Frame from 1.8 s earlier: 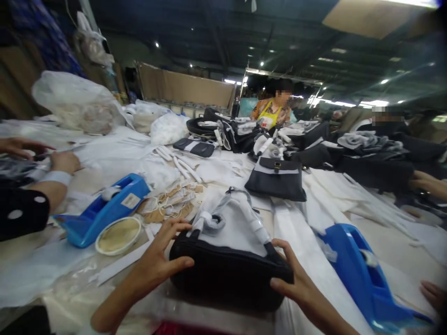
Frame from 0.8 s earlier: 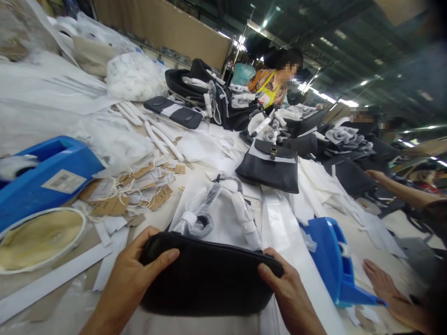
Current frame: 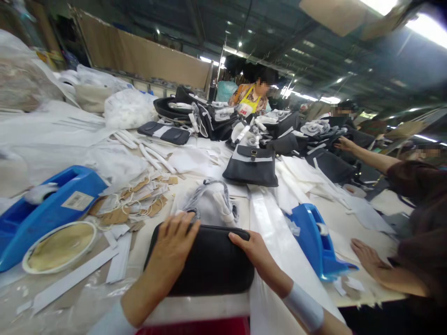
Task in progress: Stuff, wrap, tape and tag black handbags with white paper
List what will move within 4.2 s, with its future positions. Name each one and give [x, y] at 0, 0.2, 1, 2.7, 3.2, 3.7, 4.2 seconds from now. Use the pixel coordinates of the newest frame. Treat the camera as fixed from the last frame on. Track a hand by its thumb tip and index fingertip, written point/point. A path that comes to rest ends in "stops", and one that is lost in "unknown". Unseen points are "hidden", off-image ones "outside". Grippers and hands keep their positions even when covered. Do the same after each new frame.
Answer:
left hand: [188, 237]/[201, 224] [215, 238]/[222, 230] [215, 238]/[220, 225] [184, 212]/[180, 209] [186, 214]/[184, 212] [185, 215]/[183, 206] [185, 214]/[178, 205]
right hand: [231, 235]/[231, 241] [231, 235]/[235, 240] [228, 217]/[228, 205] [185, 214]/[195, 199] [188, 210]/[190, 205] [186, 211]/[187, 209] [195, 210]/[196, 199]

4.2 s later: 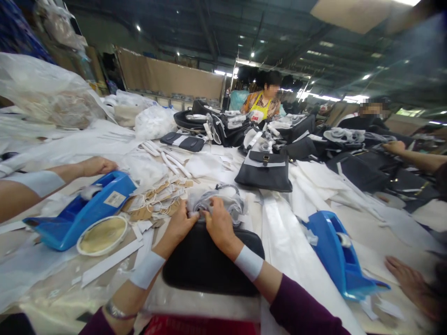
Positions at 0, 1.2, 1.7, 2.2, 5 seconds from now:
left hand: [199, 213]/[193, 206] [180, 246]/[176, 232] [183, 233]/[178, 229] [184, 235]/[178, 231] unknown
right hand: [208, 211]/[209, 201] [210, 223]/[208, 226] [235, 229]/[238, 217] [250, 240]/[256, 235] [256, 259]/[261, 248]

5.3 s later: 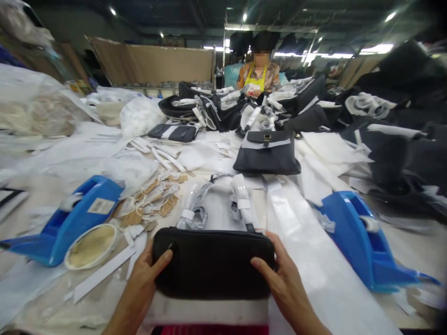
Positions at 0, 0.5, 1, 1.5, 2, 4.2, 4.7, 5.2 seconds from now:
black handbag with wrapped handles: [213, 261] [213, 255] [203, 275] [205, 270] [204, 270] hidden hidden [201, 273]
left hand: [171, 247]/[167, 232] [181, 236]/[170, 230] [169, 239]/[171, 223] [188, 209]/[189, 212] unknown
right hand: [254, 256]/[257, 242] [249, 241]/[259, 222] [240, 253]/[235, 238] stops

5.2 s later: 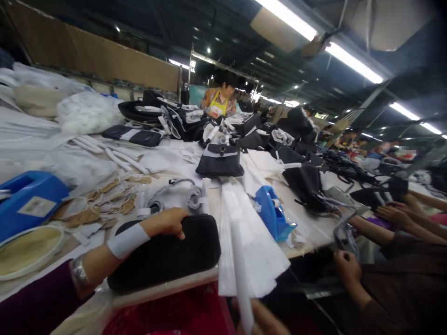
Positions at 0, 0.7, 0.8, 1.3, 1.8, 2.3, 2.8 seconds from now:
long white foam strip: [241, 270] [216, 217] [213, 216] [217, 218] [213, 217] hidden hidden
right hand: [261, 312]/[251, 284] [229, 217]/[225, 217] [216, 217]/[212, 217] [219, 220]/[216, 223] [213, 220]/[210, 220] [205, 222]/[202, 224] [217, 221]/[210, 225]

